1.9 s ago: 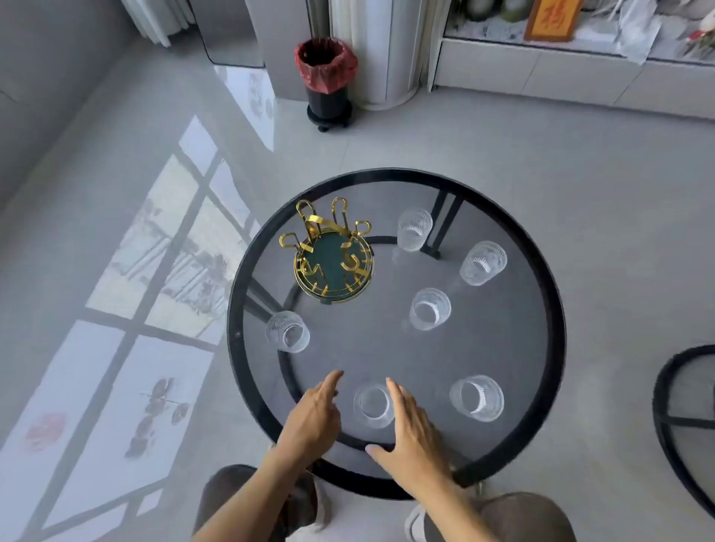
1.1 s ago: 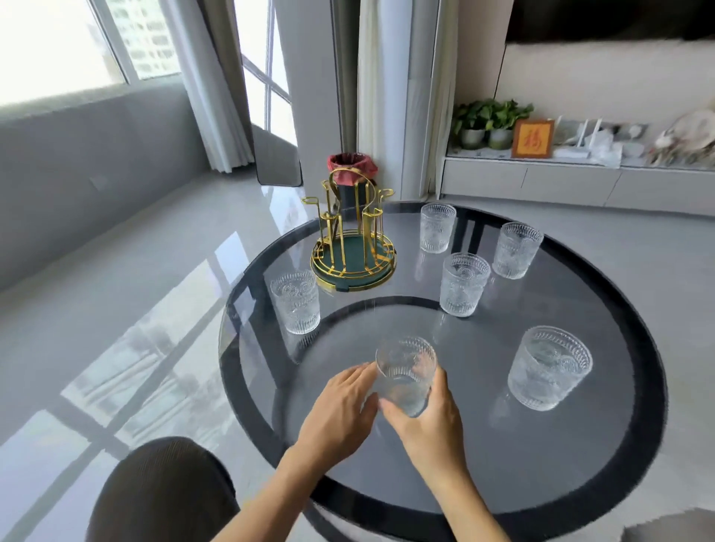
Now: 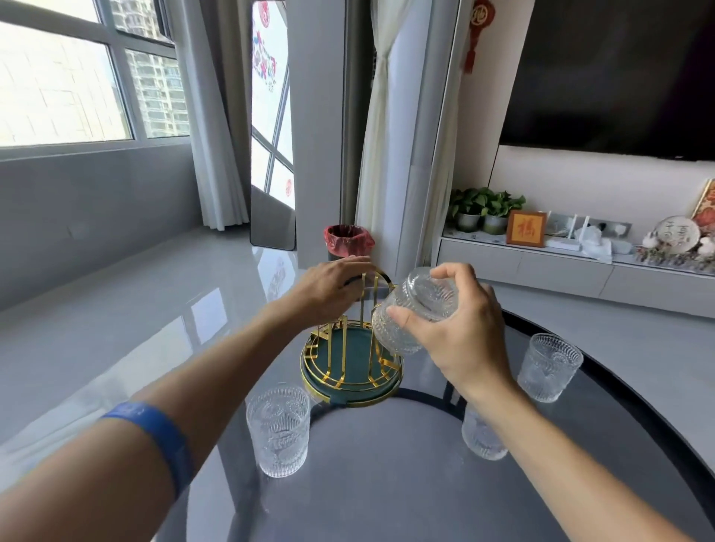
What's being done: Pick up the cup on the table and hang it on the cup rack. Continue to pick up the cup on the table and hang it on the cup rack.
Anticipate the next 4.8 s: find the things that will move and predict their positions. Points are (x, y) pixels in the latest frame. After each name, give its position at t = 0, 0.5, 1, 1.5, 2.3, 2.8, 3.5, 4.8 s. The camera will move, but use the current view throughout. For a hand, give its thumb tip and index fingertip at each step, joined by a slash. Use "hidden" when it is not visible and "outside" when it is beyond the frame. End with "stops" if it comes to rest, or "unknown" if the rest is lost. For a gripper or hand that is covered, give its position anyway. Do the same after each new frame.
ribbed clear glass cup: (414, 311) (385, 344) stops
ribbed clear glass cup: (279, 430) (279, 430) (279, 430) (293, 412) (319, 301) (319, 344) (330, 343) (330, 343)
ribbed clear glass cup: (484, 434) (484, 434) (484, 434) (484, 434) (484, 434) (484, 434) (484, 434) (453, 304)
left hand: (361, 276)/(377, 265) (350, 283)/(375, 263) (323, 357)/(300, 312) (310, 450)/(274, 386) (227, 337)/(256, 339) (244, 335)/(269, 337) (401, 403)/(411, 414) (371, 339)/(398, 301)
right hand: (386, 311)/(425, 279) (369, 339)/(383, 321) (384, 350)/(388, 321) (330, 425)/(335, 422) (293, 296)/(324, 266) (295, 332)/(332, 315) (477, 403)/(509, 357) (476, 267)/(454, 285)

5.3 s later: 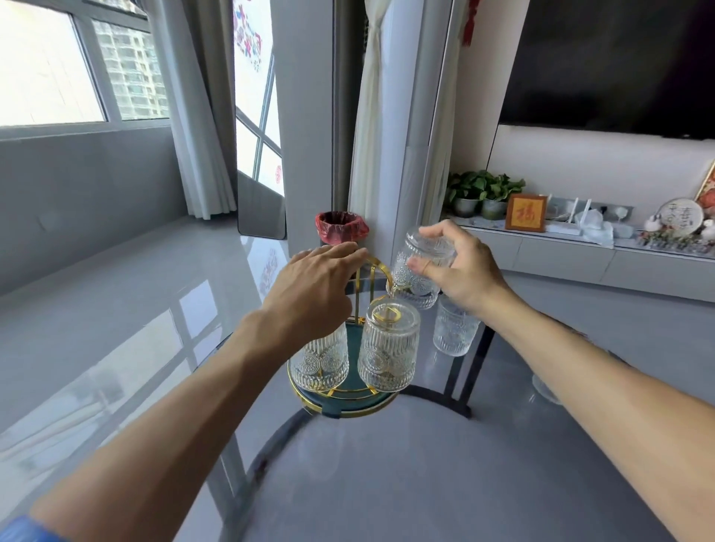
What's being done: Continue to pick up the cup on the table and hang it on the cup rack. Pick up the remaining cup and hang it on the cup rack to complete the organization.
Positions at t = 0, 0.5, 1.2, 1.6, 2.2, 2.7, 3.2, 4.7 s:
ribbed clear glass cup: (422, 268) (408, 302) stops
ribbed clear glass cup: outside outside outside outside (274, 363) (268, 270) (288, 307) (292, 309)
left hand: (331, 290)/(367, 246) (336, 300)/(367, 245) outside/(505, 497) outside/(511, 509) (272, 331)/(279, 321) (279, 257)/(250, 239) (300, 319)/(287, 277) (517, 474)/(474, 410)
right hand: (408, 260)/(418, 239) (398, 302)/(396, 277) (603, 540)/(595, 507) outside (340, 335)/(361, 304) (391, 266)/(363, 250) (388, 274)/(370, 263) (547, 385)/(623, 361)

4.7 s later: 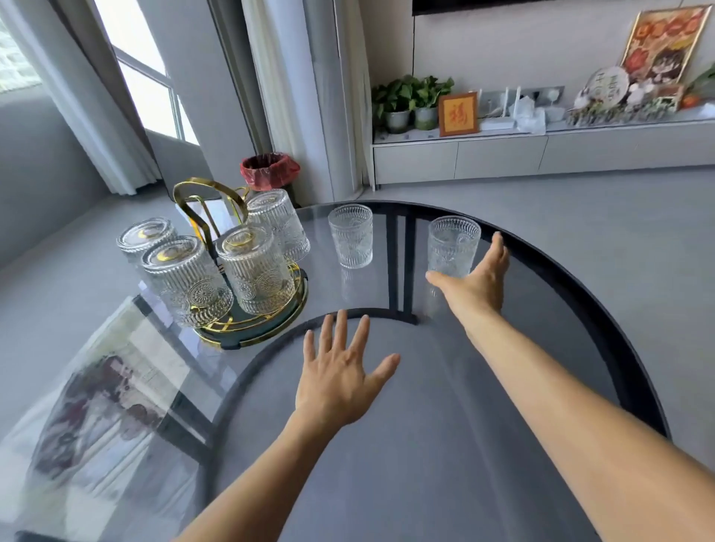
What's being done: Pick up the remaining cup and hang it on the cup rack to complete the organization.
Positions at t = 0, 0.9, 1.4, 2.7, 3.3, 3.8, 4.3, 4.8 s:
ribbed clear glass cup: (452, 249) (244, 222) (82, 162) (201, 221) (197, 214) stops
ribbed clear glass cup: (352, 236) (352, 236) (352, 236) (352, 236) (352, 236) (352, 236) (351, 245) (312, 164)
left hand: (393, 354)/(364, 311) (204, 273)/(210, 239) (48, 148)/(18, 131) (184, 216)/(162, 176) (340, 376)/(343, 331) (366, 372)/(367, 325) (364, 369)/(363, 325) (191, 218)/(195, 197)
right hand: (429, 273)/(495, 235) (188, 235)/(222, 213) (195, 204)/(193, 170) (199, 196)/(200, 173) (368, 345)/(395, 294) (344, 289)/(387, 247) (334, 267)/(361, 249) (304, 173)/(344, 145)

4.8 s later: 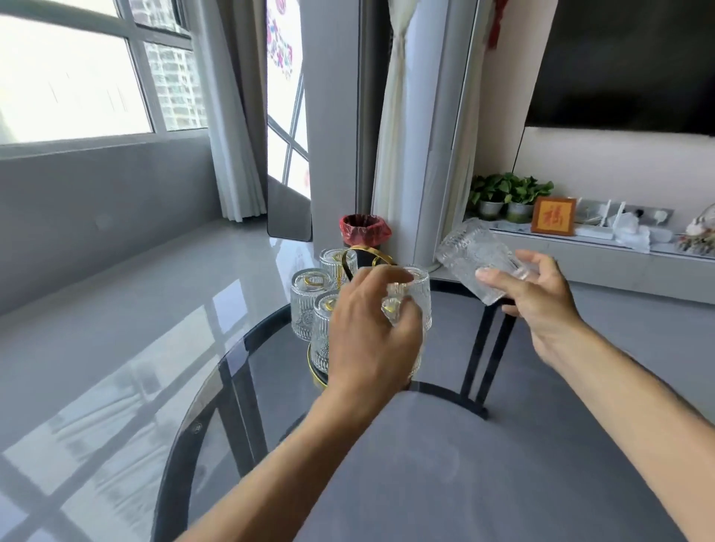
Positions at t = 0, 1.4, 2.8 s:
ribbed clear glass cup: (483, 262) (373, 271) (380, 279)
left hand: (402, 294)/(408, 277) (352, 276)/(353, 244) (319, 284)/(330, 289)
right hand: (474, 268)/(507, 249) (367, 272)/(381, 264) (413, 315)/(405, 271)

